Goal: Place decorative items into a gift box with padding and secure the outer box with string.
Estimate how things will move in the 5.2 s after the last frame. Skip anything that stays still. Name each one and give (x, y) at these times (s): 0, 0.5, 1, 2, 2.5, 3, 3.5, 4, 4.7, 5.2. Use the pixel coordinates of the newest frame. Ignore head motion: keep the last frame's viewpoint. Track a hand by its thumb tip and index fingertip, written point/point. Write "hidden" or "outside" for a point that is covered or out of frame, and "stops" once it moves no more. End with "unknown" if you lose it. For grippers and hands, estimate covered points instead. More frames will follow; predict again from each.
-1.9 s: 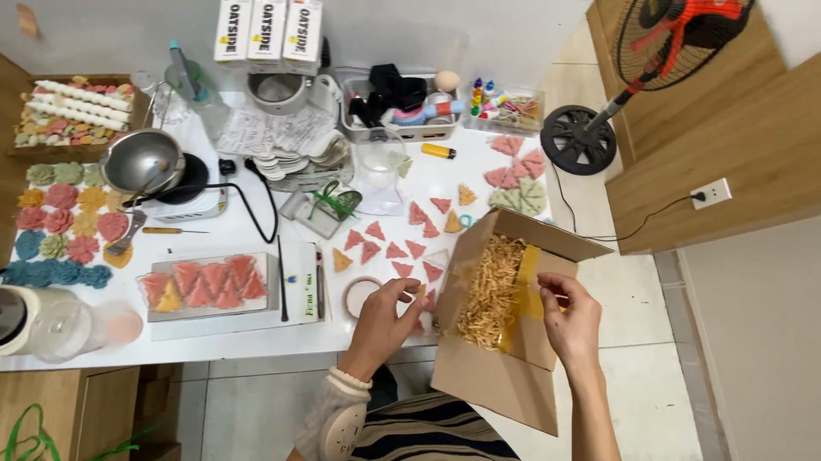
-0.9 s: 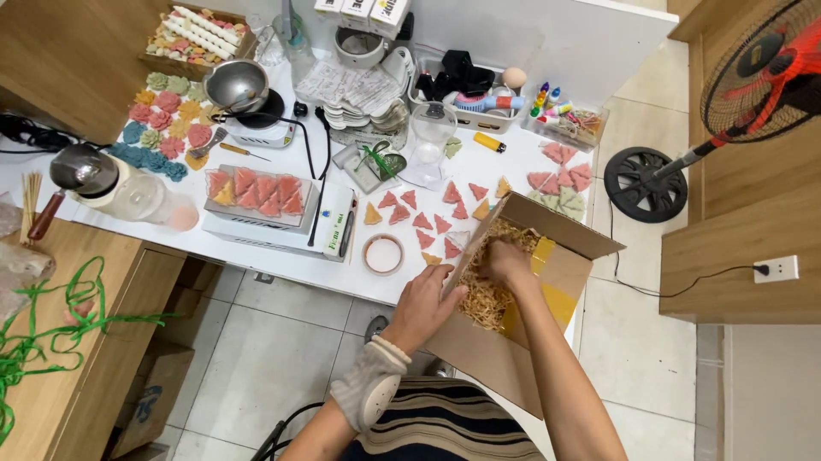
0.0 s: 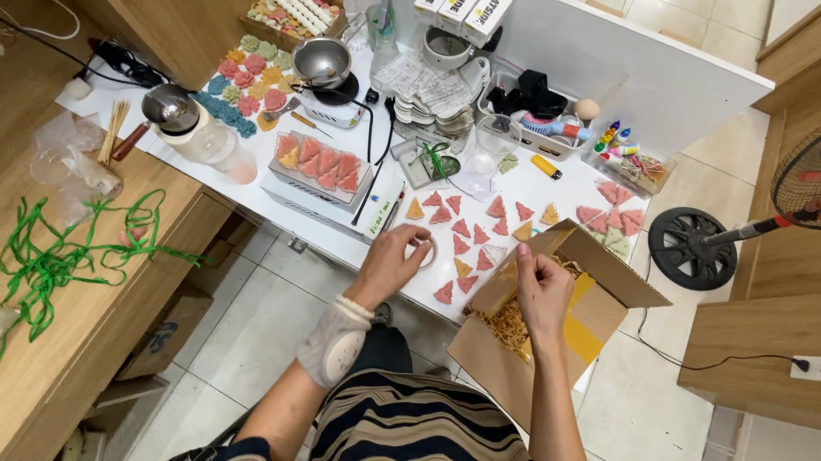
printed clear plastic bag: hidden hidden hidden (385, 239) (375, 240) (399, 232) (373, 206) (362, 214) (389, 216) (391, 197)
pink tree-shaped wax piece: (460, 245) (460, 245) hidden hidden hidden hidden (453, 236) (453, 243) (424, 198) hidden
left hand: (428, 245)/(427, 236) (385, 122)/(389, 107) (387, 105)/(406, 92) (390, 201)/(394, 211) (400, 197)/(394, 220) (410, 207)/(415, 220) (367, 168)/(363, 202) (357, 177)/(355, 207) (389, 199)/(385, 198) (383, 179)/(410, 183)
right hand: (523, 248)/(529, 286) (449, 206)/(457, 229) (406, 172)/(410, 190) (387, 214)/(400, 194) (378, 215)/(396, 205) (450, 206)/(440, 229) (457, 237)/(467, 227) (456, 252)/(462, 247) (444, 196)/(437, 195) (404, 189)/(403, 197)

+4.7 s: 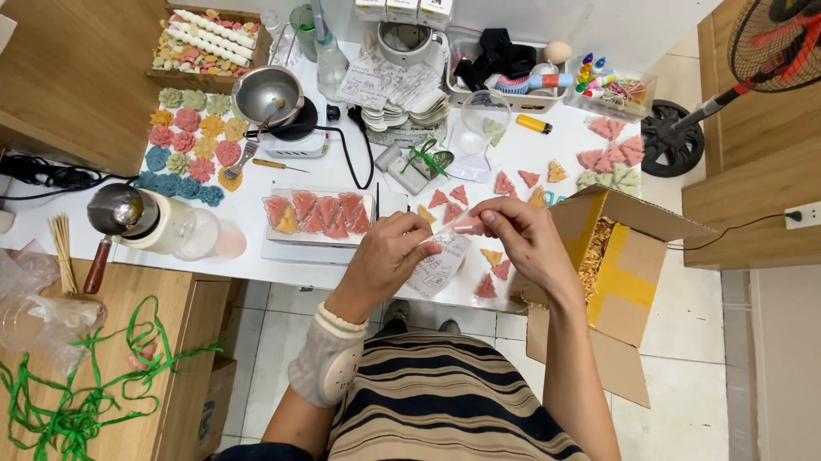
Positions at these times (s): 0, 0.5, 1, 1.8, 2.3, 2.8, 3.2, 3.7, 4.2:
printed clear plastic bag: (439, 259) (439, 242) (447, 258) (457, 203) (450, 261) (442, 244) (448, 244) (450, 224) (446, 223)
left hand: (440, 247)/(427, 243) (423, 227)/(444, 214) (418, 228)/(430, 217) (417, 216)/(415, 210) (442, 235)/(453, 229) (403, 225)/(422, 226) (454, 238)/(452, 204) (450, 221)/(456, 205) (418, 210)/(445, 199)
right hand: (485, 214)/(474, 214) (456, 233)/(455, 240) (485, 223)/(476, 200) (508, 206)/(504, 199) (465, 243)/(462, 230) (504, 253)/(473, 245) (457, 245)/(448, 224) (465, 225)/(459, 200) (483, 225)/(457, 214)

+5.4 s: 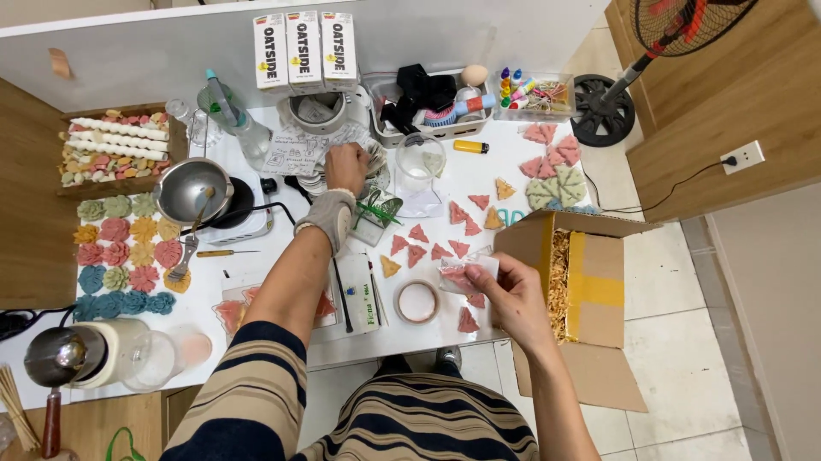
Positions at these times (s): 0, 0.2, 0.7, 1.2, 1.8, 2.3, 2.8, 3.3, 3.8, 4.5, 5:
printed clear plastic bag: (467, 274) (458, 273) (449, 278) (458, 266) (441, 325) (472, 321) (437, 305) (423, 310) (419, 302) (413, 289) hidden
pink tree-shaped wax piece: (457, 275) (448, 274) (439, 280) (460, 266) (436, 329) (468, 326) (434, 308) (419, 313) (416, 303) (413, 289) hidden
green and white folding gift box: hidden hidden hidden (449, 255) (433, 307) (467, 298) (429, 288) (421, 308) (417, 294) (420, 297) (431, 329)
printed clear plastic bag: hidden hidden hidden (419, 234) (403, 272) (352, 160) (343, 200) stops
left hand: (365, 153)/(362, 152) (366, 154)/(359, 155) (377, 145)/(365, 150) (457, 327)/(455, 317) (396, 264)/(385, 238) (329, 154)/(322, 160) (415, 293)/(421, 287) (414, 316)/(415, 295) (407, 301)/(418, 289) (355, 330)/(295, 304) (430, 325)/(434, 300)
right hand: (474, 270)/(471, 277) (460, 270)/(458, 274) (452, 276)/(457, 286) (487, 244)/(468, 254) (438, 309)/(433, 312) (470, 308)/(465, 312) (440, 296)/(441, 295) (439, 309)/(478, 243) (426, 361)/(408, 304) (455, 291)/(451, 277) (448, 314)/(442, 285)

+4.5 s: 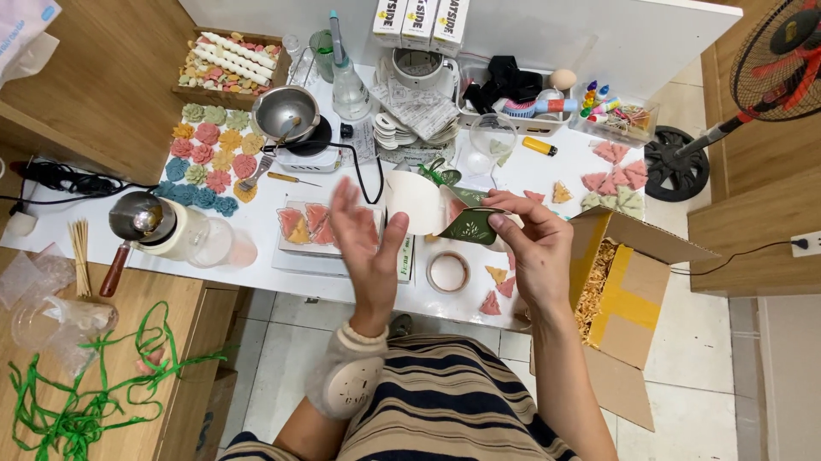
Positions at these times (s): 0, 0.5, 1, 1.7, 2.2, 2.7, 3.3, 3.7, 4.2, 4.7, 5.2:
printed clear plastic bag: (455, 209) hidden hidden hidden hidden hidden hidden (498, 219) (527, 240) (521, 270) (510, 260)
pink tree-shaped wax piece: (455, 209) hidden hidden hidden hidden hidden hidden (498, 219) (529, 241) (522, 267) (512, 257)
green and white folding gift box: (459, 218) (466, 236) (467, 235) (473, 237) (461, 244) (475, 237) (500, 234) (514, 222) (515, 248) (514, 283) (508, 275)
left hand: (399, 217)/(352, 184) (468, 228)/(479, 203) (459, 214)/(466, 203) (468, 218)/(469, 209) (461, 230)/(462, 224) (477, 224)/(473, 222) (482, 227)/(479, 225) (475, 239)/(489, 190) (482, 310)/(528, 228) (508, 311)/(521, 218) (506, 292)/(509, 223)
right hand: (493, 220)/(493, 205) (484, 231)/(486, 202) (497, 220)/(492, 211) (510, 222)/(491, 186) (479, 233)/(466, 221) (498, 218)/(490, 213) (520, 204)/(507, 197) (554, 189)/(540, 188) (576, 190)/(560, 195) (565, 226)/(550, 215) (564, 290)/(589, 257)

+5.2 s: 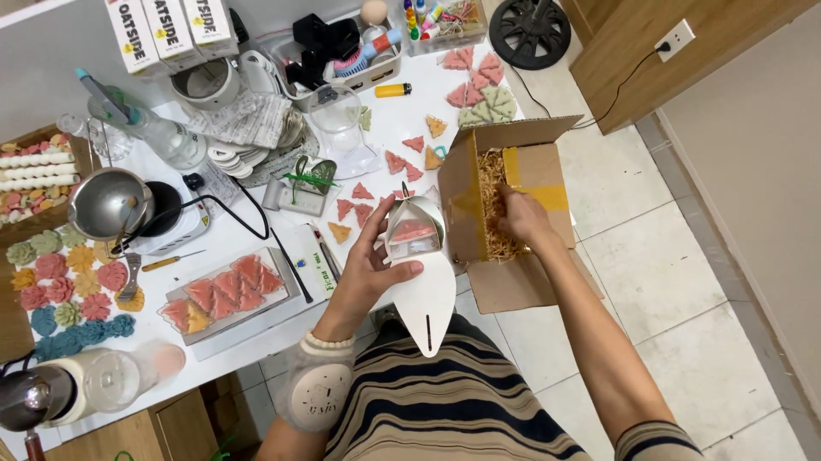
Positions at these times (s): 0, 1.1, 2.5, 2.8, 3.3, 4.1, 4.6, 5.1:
printed clear plastic bag: (412, 236) (491, 283) hidden hidden hidden hidden hidden hidden
pink tree-shaped wax piece: (412, 232) (488, 280) hidden hidden hidden hidden hidden hidden
green and white folding gift box: (417, 251) (506, 291) (518, 242) (534, 234) (531, 227) (521, 232) (534, 230) (483, 190)
tuft of shredded paper: (503, 211) (495, 187) (539, 215) (549, 220) (549, 217) (520, 210) (526, 208) (476, 169)
left hand: (421, 270)/(394, 199) (526, 301)/(447, 270) (533, 242)/(474, 217) (557, 244)/(494, 209) (550, 233)/(490, 201) (534, 237)/(473, 208) (539, 236)/(505, 203) (486, 190)/(446, 176)
right hand: (491, 220)/(497, 177) (514, 181)/(508, 178) (554, 228)/(550, 219) (535, 202)/(537, 149) (557, 215)/(547, 207) (541, 194)/(526, 152) (519, 211)/(506, 195) (550, 215)/(545, 220)

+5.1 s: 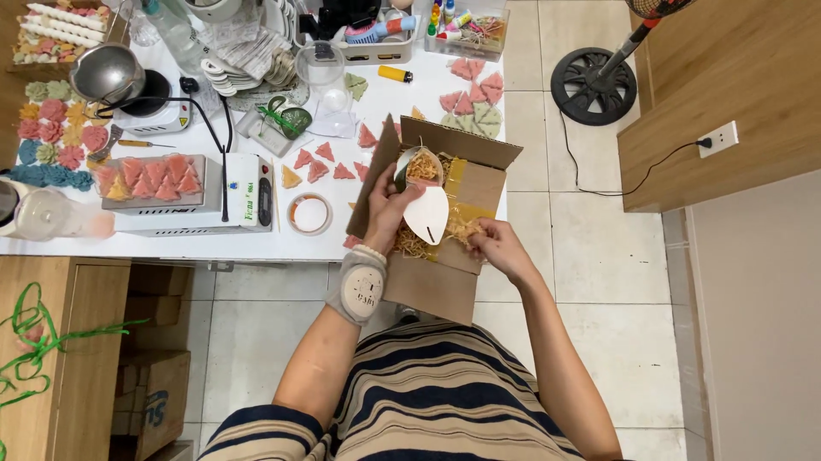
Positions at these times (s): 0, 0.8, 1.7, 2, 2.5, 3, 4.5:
green and white folding gift box: (422, 190) (418, 212) (414, 213) (419, 212) (425, 222) (421, 212) (422, 212)
tuft of shredded paper: (463, 232) (428, 206) (422, 197) (424, 193) (427, 209) (427, 189) (421, 209)
left hand: (419, 189)/(397, 165) (422, 222)/(398, 180) (417, 217)/(397, 179) (422, 218)/(400, 178) (430, 231)/(416, 189) (420, 212)/(398, 176) (430, 221)/(407, 176)
right hand: (472, 238)/(466, 240) (443, 216)/(425, 209) (437, 204)/(446, 151) (432, 221)/(424, 210) (436, 222)/(439, 142) (448, 228)/(446, 203) (441, 216)/(427, 213)

